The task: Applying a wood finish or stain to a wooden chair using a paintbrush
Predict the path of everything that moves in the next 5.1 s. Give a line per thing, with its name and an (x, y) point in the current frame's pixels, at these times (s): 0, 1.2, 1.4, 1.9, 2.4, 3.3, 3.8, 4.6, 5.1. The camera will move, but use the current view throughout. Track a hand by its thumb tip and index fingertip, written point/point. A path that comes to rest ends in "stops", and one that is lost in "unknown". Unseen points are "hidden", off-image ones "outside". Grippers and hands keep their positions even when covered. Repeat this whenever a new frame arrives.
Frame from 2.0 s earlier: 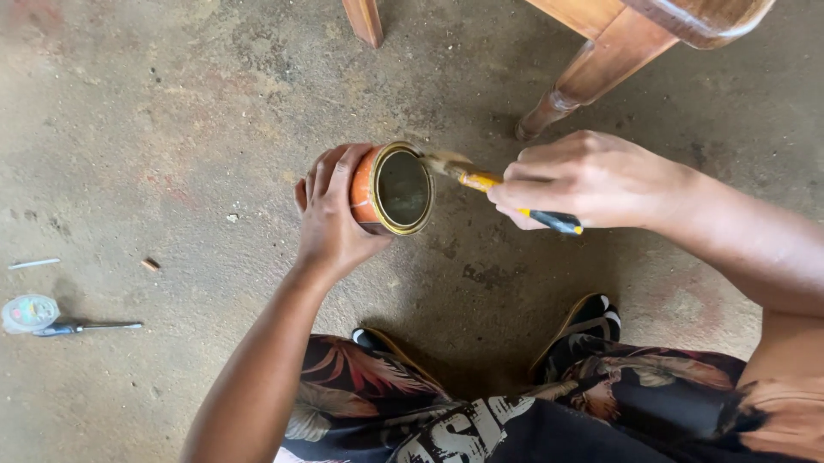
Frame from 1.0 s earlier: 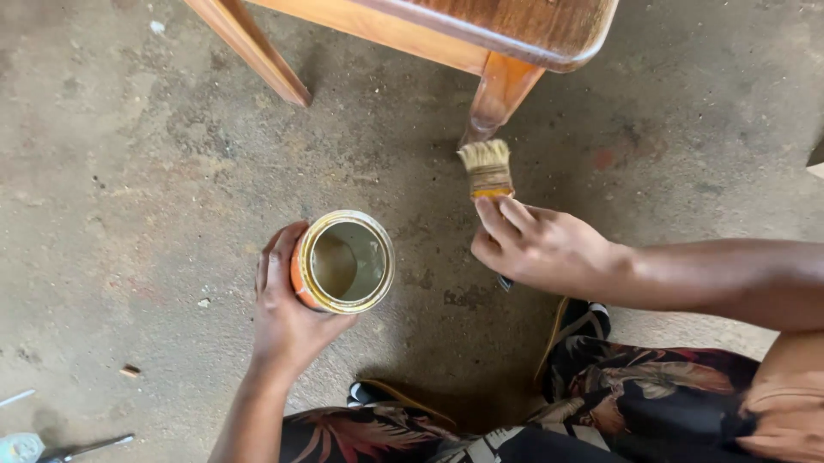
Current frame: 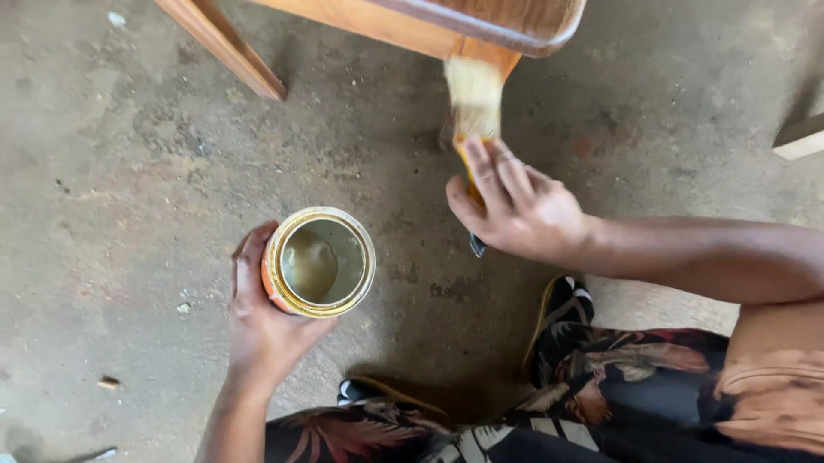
open orange varnish can: (319, 262) (299, 255) (288, 258) (288, 253) (265, 260) (263, 259) (260, 265) (257, 267) (253, 267)
yellow-handled paintbrush: (475, 152) (447, 155) (445, 168) (428, 168) (412, 147) (433, 146) (460, 160) (465, 169) (452, 165)
left hand: (340, 294)/(274, 226) (327, 292)/(254, 225) (328, 290)/(252, 222) (329, 296)/(238, 220) (312, 297)/(218, 227) (311, 301)/(215, 228) (310, 302)/(208, 232) (305, 308)/(209, 238) (305, 307)/(205, 236)
right hand: (478, 154)/(468, 163) (435, 174)/(433, 168) (449, 184)/(437, 175) (432, 181)/(420, 181) (382, 135)/(380, 130) (382, 182)/(409, 162) (462, 172)/(458, 166) (470, 179)/(460, 179) (454, 172)/(454, 180)

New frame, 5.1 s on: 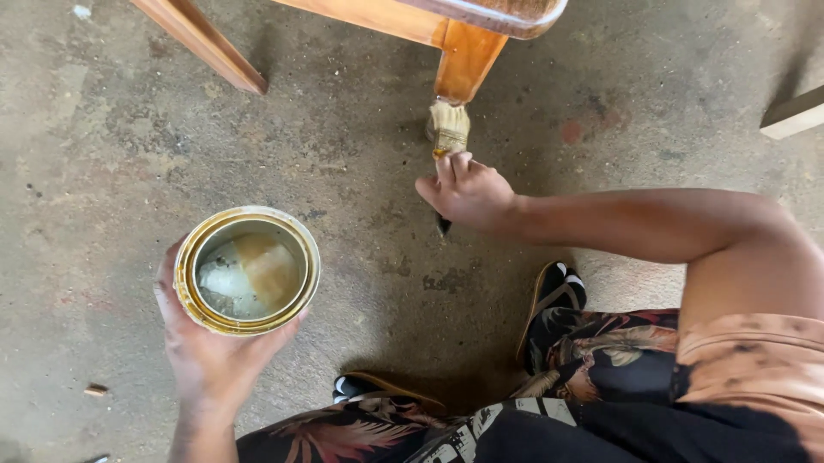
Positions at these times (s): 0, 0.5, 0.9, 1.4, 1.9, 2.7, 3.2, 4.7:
yellow-handled paintbrush: (447, 162) (447, 163) (442, 162) (405, 134) (395, 163) (412, 163) (423, 161) (474, 165)
left hand: (302, 311)/(196, 240) (302, 310)/(194, 240) (301, 308)/(195, 234) (287, 310)/(176, 244) (290, 309)/(177, 238) (292, 311)/(182, 240) (294, 311)/(193, 241) (295, 309)/(190, 239)
right hand: (448, 169)/(449, 176) (462, 175)/(450, 171) (457, 167)/(443, 171) (394, 150)/(386, 129) (406, 164)/(388, 156) (411, 183)/(397, 170) (426, 178)/(412, 163) (487, 182)/(473, 175)

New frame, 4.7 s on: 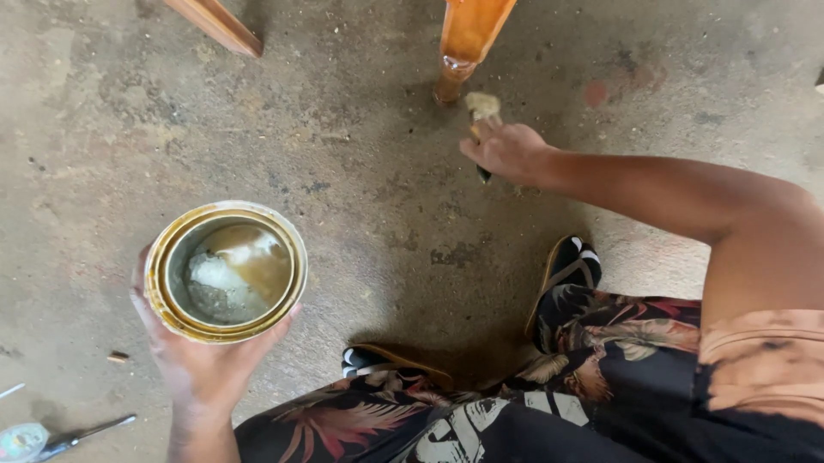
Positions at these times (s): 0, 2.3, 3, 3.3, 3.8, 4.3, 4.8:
yellow-handled paintbrush: (482, 134) (500, 70) (473, 123) (491, 112) (480, 126) (473, 132) (477, 151)
right hand: (496, 152)/(481, 145) (500, 68)/(493, 38) (479, 133)/(460, 132) (488, 105)/(480, 112) (484, 108)/(480, 104) (483, 144)/(460, 137) (484, 125)/(465, 127)

